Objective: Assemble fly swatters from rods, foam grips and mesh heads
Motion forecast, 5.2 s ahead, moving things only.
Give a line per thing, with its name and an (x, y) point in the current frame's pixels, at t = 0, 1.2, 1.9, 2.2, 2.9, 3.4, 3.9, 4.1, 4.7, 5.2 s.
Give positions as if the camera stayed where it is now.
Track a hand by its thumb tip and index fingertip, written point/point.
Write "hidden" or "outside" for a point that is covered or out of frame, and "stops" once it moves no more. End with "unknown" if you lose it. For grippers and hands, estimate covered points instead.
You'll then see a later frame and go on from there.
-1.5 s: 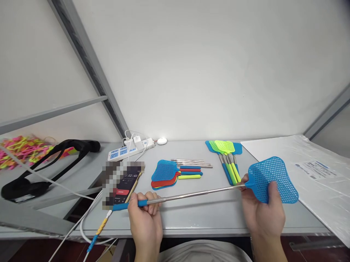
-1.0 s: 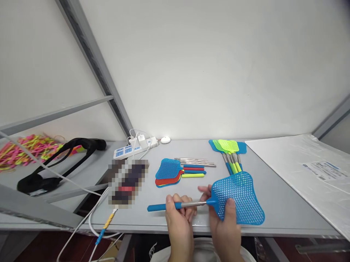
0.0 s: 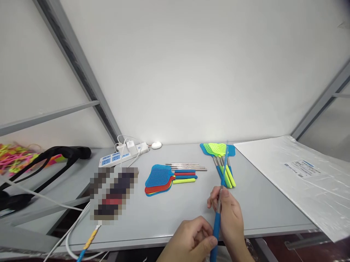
blue telescopic fly swatter: (222, 186) (222, 156) (218, 157) stops
telescopic metal rod: hidden hidden hidden hidden hidden hidden (180, 154) (178, 166) (178, 178) (179, 179)
blue foam grip: (186, 177) (186, 177) (186, 177) (186, 177) (186, 177) (186, 177) (186, 177) (186, 177) (183, 185) (180, 193)
neon yellow foam grip: (184, 181) (184, 181) (184, 181) (184, 181) (188, 197) (186, 194) (184, 189) (184, 188) (176, 181) (176, 181)
left hand: (218, 240)/(213, 243) (161, 194)/(160, 195) (159, 194)/(161, 196) (172, 194)/(175, 186) (179, 200)/(180, 195) (177, 200)/(181, 198) (176, 196)/(180, 193) (175, 195)/(178, 190) (186, 203)/(188, 202) (186, 197)/(183, 184)
right hand: (222, 188)/(211, 200) (224, 165)/(224, 163) (219, 165)/(220, 164) (192, 167)/(191, 167) (182, 165)/(184, 167) (183, 163)/(186, 165) (186, 156)/(186, 157) (185, 167)/(185, 168) (185, 178)/(186, 178) (175, 189)/(177, 191)

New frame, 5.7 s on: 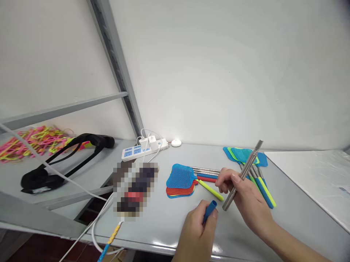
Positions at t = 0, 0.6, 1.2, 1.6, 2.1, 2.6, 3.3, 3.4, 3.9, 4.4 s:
telescopic metal rod: (243, 175) (245, 181) (204, 183) (208, 186) (218, 190) (221, 195) (223, 194) (222, 194) (221, 197) (223, 192)
blue foam grip: (209, 212) (212, 212) (205, 206) (207, 210) (208, 213) (219, 211) (218, 209) stops
left hand: (215, 209)/(215, 221) (219, 210)/(216, 224) (217, 202)/(218, 208) (218, 204)/(218, 209) (219, 206)/(222, 200) (229, 208)/(227, 191) (219, 213)/(225, 216) (218, 213)/(225, 216) (218, 212)/(226, 214) (220, 211)/(226, 213)
right hand: (232, 173)/(219, 188) (229, 182)/(225, 196) (217, 199)/(214, 196) (222, 192)/(220, 195) (224, 186)/(213, 178) (217, 175)/(223, 199) (218, 178)/(223, 196) (216, 179)/(222, 198) (214, 182)/(221, 200) (220, 178)/(225, 197)

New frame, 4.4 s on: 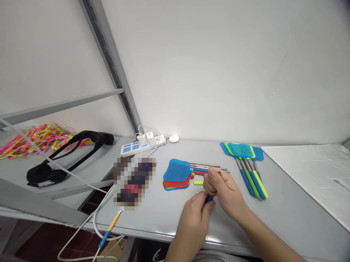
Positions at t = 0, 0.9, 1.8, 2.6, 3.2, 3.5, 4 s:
telescopic metal rod: (214, 184) (181, 197) (169, 188) (170, 187) (176, 190) (189, 190) (202, 192)
blue foam grip: (209, 199) (152, 196) (137, 202) (139, 202) (142, 206) (157, 208) (169, 202)
blue mesh swatter head: (177, 170) (177, 170) (176, 172) (176, 171) (203, 166) (236, 182) (245, 195)
left hand: (212, 202)/(218, 204) (150, 191)/(156, 194) (163, 183)/(167, 190) (164, 184)/(167, 187) (169, 187)/(175, 187) (183, 189)/(188, 186) (195, 187)/(201, 190)
right hand: (210, 170)/(215, 188) (188, 199)/(186, 199) (179, 168)/(181, 164) (171, 173)/(176, 162) (206, 153)/(204, 160) (244, 184)/(244, 197) (248, 200)/(250, 222)

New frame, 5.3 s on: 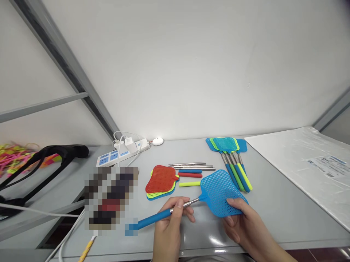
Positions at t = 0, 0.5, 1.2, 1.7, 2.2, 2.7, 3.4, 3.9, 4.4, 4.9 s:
telescopic metal rod: (187, 204) (187, 206) (189, 202) (197, 205) (200, 200) (191, 174) (198, 205) (216, 211) (219, 203) (230, 202)
blue foam grip: (149, 221) (149, 222) (156, 199) (165, 206) (167, 205) (153, 188) (128, 220) (144, 227) (127, 210) (111, 222)
blue mesh swatter head: (222, 194) (223, 193) (253, 216) (251, 199) (254, 192) (230, 162) (269, 199) (307, 209) (346, 210) outside
left hand: (184, 199)/(189, 201) (180, 200)/(188, 200) (182, 190)/(195, 199) (190, 194)/(201, 203) (193, 187)/(198, 220) (182, 167)/(186, 194) (168, 201)/(165, 229) (181, 208)/(187, 234) (169, 198)/(163, 226) (154, 198)/(162, 225)
right hand: (227, 197)/(231, 215) (223, 201)/(228, 224) (238, 233)/(230, 222) (217, 214)/(214, 223) (218, 207)/(219, 217) (194, 165)/(197, 182) (225, 192)/(234, 209) (215, 200)/(221, 221) (222, 195)/(228, 218) (259, 185)/(264, 210)

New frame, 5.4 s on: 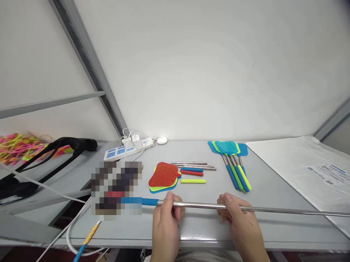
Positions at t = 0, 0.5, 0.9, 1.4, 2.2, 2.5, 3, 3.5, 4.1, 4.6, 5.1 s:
telescopic metal rod: (249, 209) (228, 201) (228, 208) (206, 196) (209, 196) (218, 198) (186, 195) (233, 200) (243, 196) (243, 202) (246, 204)
blue foam grip: (139, 201) (112, 205) (106, 197) (72, 190) (88, 192) (100, 188) (51, 192) (106, 185) (127, 204) (132, 211) (139, 203)
blue mesh swatter head: (349, 187) (348, 192) outside outside outside outside (347, 195) hidden hidden hidden hidden
left hand: (173, 193)/(175, 220) (160, 193)/(172, 215) (186, 194)/(190, 220) (153, 183)/(156, 205) (178, 190)/(185, 201) (164, 187)/(170, 195) (146, 189)/(154, 195) (175, 189)/(186, 197) (139, 191)/(139, 212) (144, 192)/(148, 215) (148, 189)/(153, 209)
right hand: (224, 194)/(230, 219) (227, 189)/(232, 211) (215, 194)/(220, 218) (238, 186)/(249, 209) (222, 186)/(228, 203) (241, 189)/(241, 211) (263, 181)/(265, 207) (236, 188)/(243, 213) (274, 180)/(281, 204) (259, 184)/(263, 208) (234, 189)/(235, 212)

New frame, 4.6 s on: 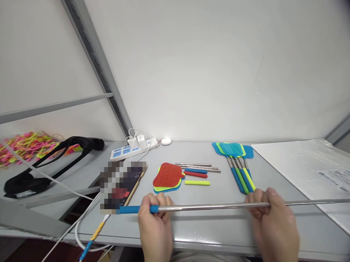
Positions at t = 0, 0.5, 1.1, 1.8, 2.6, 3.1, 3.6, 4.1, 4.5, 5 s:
telescopic metal rod: (249, 205) (252, 208) (220, 204) (199, 201) (207, 207) (204, 204) (201, 195) (208, 202) (213, 211) (214, 195)
blue foam grip: (137, 210) (144, 202) (113, 202) (123, 204) (130, 207) (145, 206) (147, 200) (151, 204) (178, 211) (181, 198)
blue mesh swatter head: hidden hidden outside (301, 200) (304, 208) (276, 206) (266, 189) (288, 202) (272, 212) (258, 194)
left hand: (149, 192)/(153, 214) (153, 188)/(158, 209) (126, 187)/(129, 209) (139, 190)/(149, 208) (133, 195)/(148, 207) (149, 191)/(161, 201) (133, 189)/(129, 193) (139, 191)/(136, 196) (158, 192)/(159, 202) (173, 187)/(172, 184)
right hand: (266, 188)/(271, 213) (240, 192)/(241, 215) (321, 199)/(294, 182) (263, 186)/(242, 176) (270, 193)/(248, 178) (250, 189)/(230, 176) (260, 185)/(244, 176) (277, 198)/(259, 180) (253, 205)/(232, 185) (242, 191)/(227, 179)

